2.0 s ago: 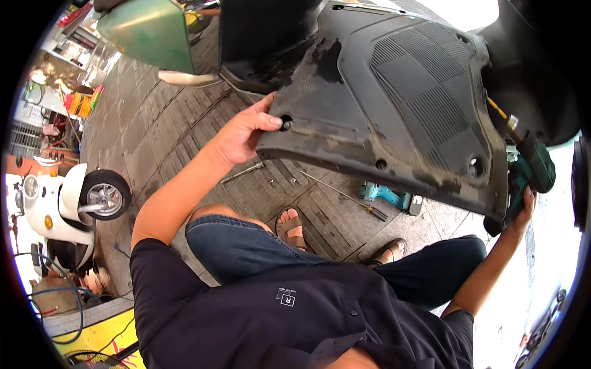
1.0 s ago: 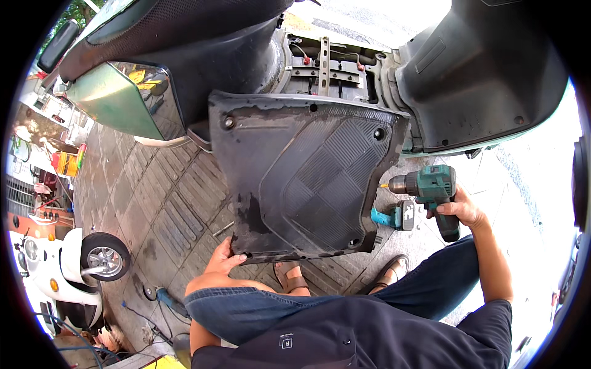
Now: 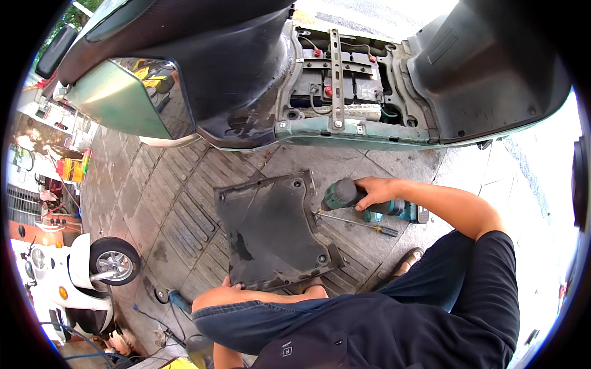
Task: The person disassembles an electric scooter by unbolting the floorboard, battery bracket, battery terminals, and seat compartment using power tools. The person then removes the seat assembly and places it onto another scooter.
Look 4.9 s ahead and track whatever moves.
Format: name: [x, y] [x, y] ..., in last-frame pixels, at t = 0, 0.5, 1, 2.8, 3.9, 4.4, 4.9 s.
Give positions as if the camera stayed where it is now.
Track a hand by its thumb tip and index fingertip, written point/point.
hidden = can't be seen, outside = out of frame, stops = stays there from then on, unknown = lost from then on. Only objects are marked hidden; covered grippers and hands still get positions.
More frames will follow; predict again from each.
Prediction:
black plastic floorboard panel: [272, 231] [317, 180] [314, 166] [305, 166] stops
dark green cordless drill with yellow bit: [349, 195] [423, 175] [410, 205] [269, 203] stops
teal cordless impact wrench: [397, 209] [397, 209] [397, 209] [376, 211] [511, 141] [467, 155] [461, 41]
long steel socket extension: [236, 230] [236, 230] hidden [249, 218] [353, 118] [339, 136] [325, 118]
left hand: [242, 286]/[241, 271] [265, 198]/[268, 188] [270, 163]/[266, 154] [247, 218]/[242, 210] [368, 159]/[369, 140] [438, 127]/[437, 116] [403, 57]/[388, 47]
right hand: [359, 210]/[350, 191] [423, 186]/[424, 170] [409, 220]/[410, 207] [389, 212]/[389, 191] [407, 187]/[402, 171] [473, 156]/[464, 132] [443, 54]/[443, 44]

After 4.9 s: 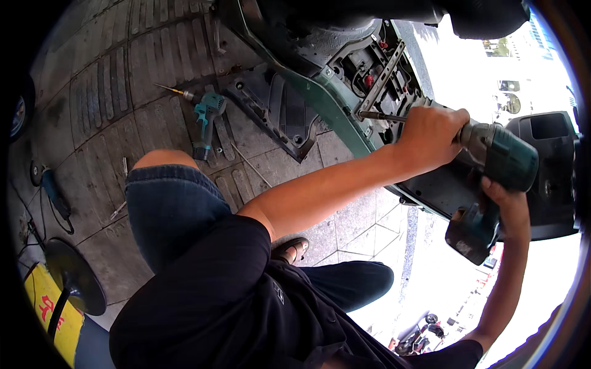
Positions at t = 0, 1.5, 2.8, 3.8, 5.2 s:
teal cordless impact wrench: [494, 175] [505, 166] [506, 146] [494, 88] [504, 121]
long steel socket extension: [392, 118] [402, 112] [445, 74] [415, 43] [452, 50]
left hand: [459, 139]/[460, 126] [454, 121]/[455, 114] [481, 98]/[484, 87] [451, 109]/[450, 95] [477, 63]/[475, 60]
right hand: [486, 173]/[485, 163] [504, 146]/[499, 149] [507, 133]/[498, 128] [484, 50]/[480, 59] [509, 104]/[499, 103]

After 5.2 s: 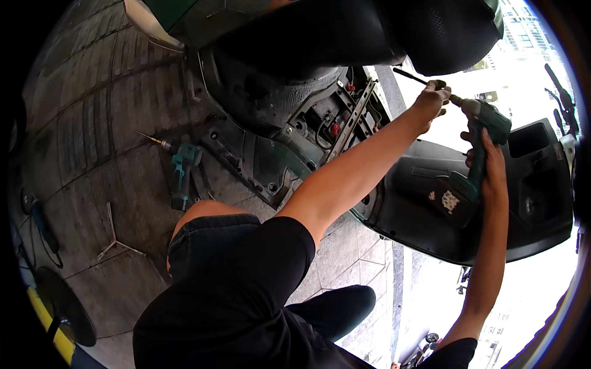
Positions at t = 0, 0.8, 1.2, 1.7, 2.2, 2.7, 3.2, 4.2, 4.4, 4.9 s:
teal cordless impact wrench: [478, 148] [479, 211] [487, 194] [488, 196] [481, 216] [326, 244] [305, 233] [332, 243] stops
long steel socket extension: [420, 81] [370, 172] [362, 165] [365, 166] [369, 172] [271, 226] [252, 222] [287, 227] stops
left hand: [447, 90]/[445, 87] [426, 169]/[426, 169] [419, 154]/[423, 156] [422, 147]/[428, 156] [455, 191]/[452, 180] [318, 247]/[313, 223] [328, 184]/[336, 165] [373, 78]/[372, 78] [375, 69]/[368, 62] [380, 57]/[375, 52]
right hand: [482, 129]/[472, 128] [486, 210]/[479, 201] [490, 186]/[481, 186] [488, 191]/[481, 190] [493, 220]/[481, 205] [331, 251]/[325, 237] [302, 225]/[297, 227] [350, 203]/[354, 193] [347, 183]/[350, 184] [341, 187]/[344, 190]

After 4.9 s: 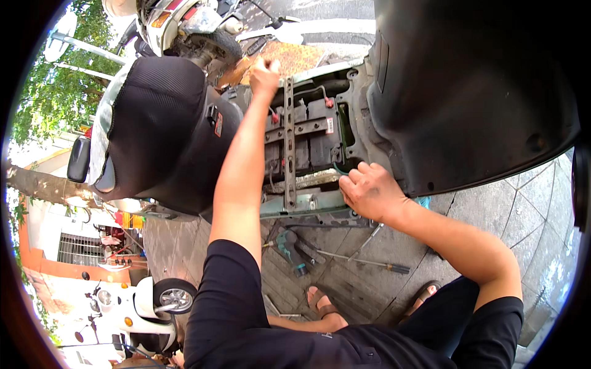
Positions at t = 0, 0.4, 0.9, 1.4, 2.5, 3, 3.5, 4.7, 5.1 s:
cross-shaped metal battery bracket: [289, 135] [289, 135] [296, 128] [304, 121] [375, 238] [377, 212] [377, 218] stops
left hand: [277, 62]/[275, 62] [269, 106]/[277, 116] [299, 138]/[282, 150] [307, 138]/[293, 145] [363, 254]/[355, 245] [378, 227]/[366, 225] [341, 232]/[343, 218] [294, 318]/[297, 321] [227, 262]/[230, 262]
right hand: [350, 188]/[355, 189] [350, 183]/[355, 182] [348, 181]/[354, 178] [347, 184]/[353, 179] [351, 179]/[357, 172] unknown

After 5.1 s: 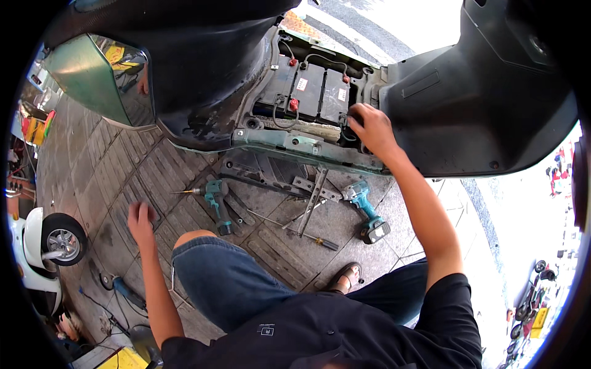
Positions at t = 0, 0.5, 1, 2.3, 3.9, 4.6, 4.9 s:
left hand: [145, 206]/[148, 206] [247, 108]/[247, 104] [245, 104]/[244, 101] [248, 103]/[247, 98] stops
right hand: [350, 120]/[354, 116] [341, 118]/[339, 110] [342, 118]/[348, 102] [346, 79]/[350, 72] [297, 106]/[296, 92] [299, 107]/[293, 95] [312, 88]/[304, 73]

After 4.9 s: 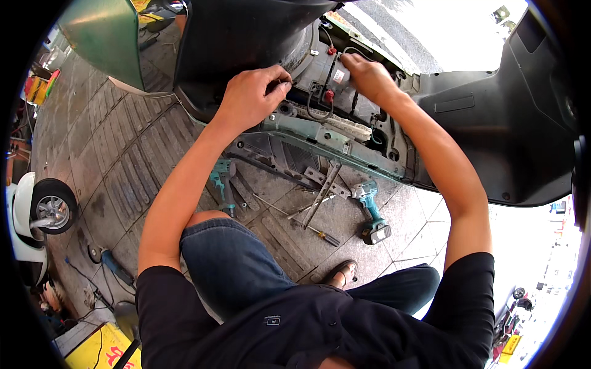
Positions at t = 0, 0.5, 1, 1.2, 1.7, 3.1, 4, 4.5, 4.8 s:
dark green cordless drill with yellow bit: [223, 180] [223, 180] [223, 180] [223, 180] [223, 180] [223, 180] [216, 177] [347, 231] [422, 225]
left hand: [286, 87]/[284, 83] [285, 88]/[283, 84] [285, 88]/[284, 84] [280, 87]/[279, 83] [270, 83]/[270, 82] [276, 82]/[274, 78] [230, 185]/[211, 187] [356, 249]/[336, 217] [390, 281]/[404, 253]
right hand: [347, 81]/[341, 64] [327, 86]/[331, 74] [318, 90]/[322, 77] [308, 88]/[314, 76] [299, 88]/[306, 77] [369, 181]/[364, 163] [350, 231]/[345, 217] [361, 229]/[336, 233] [419, 238]/[406, 225]

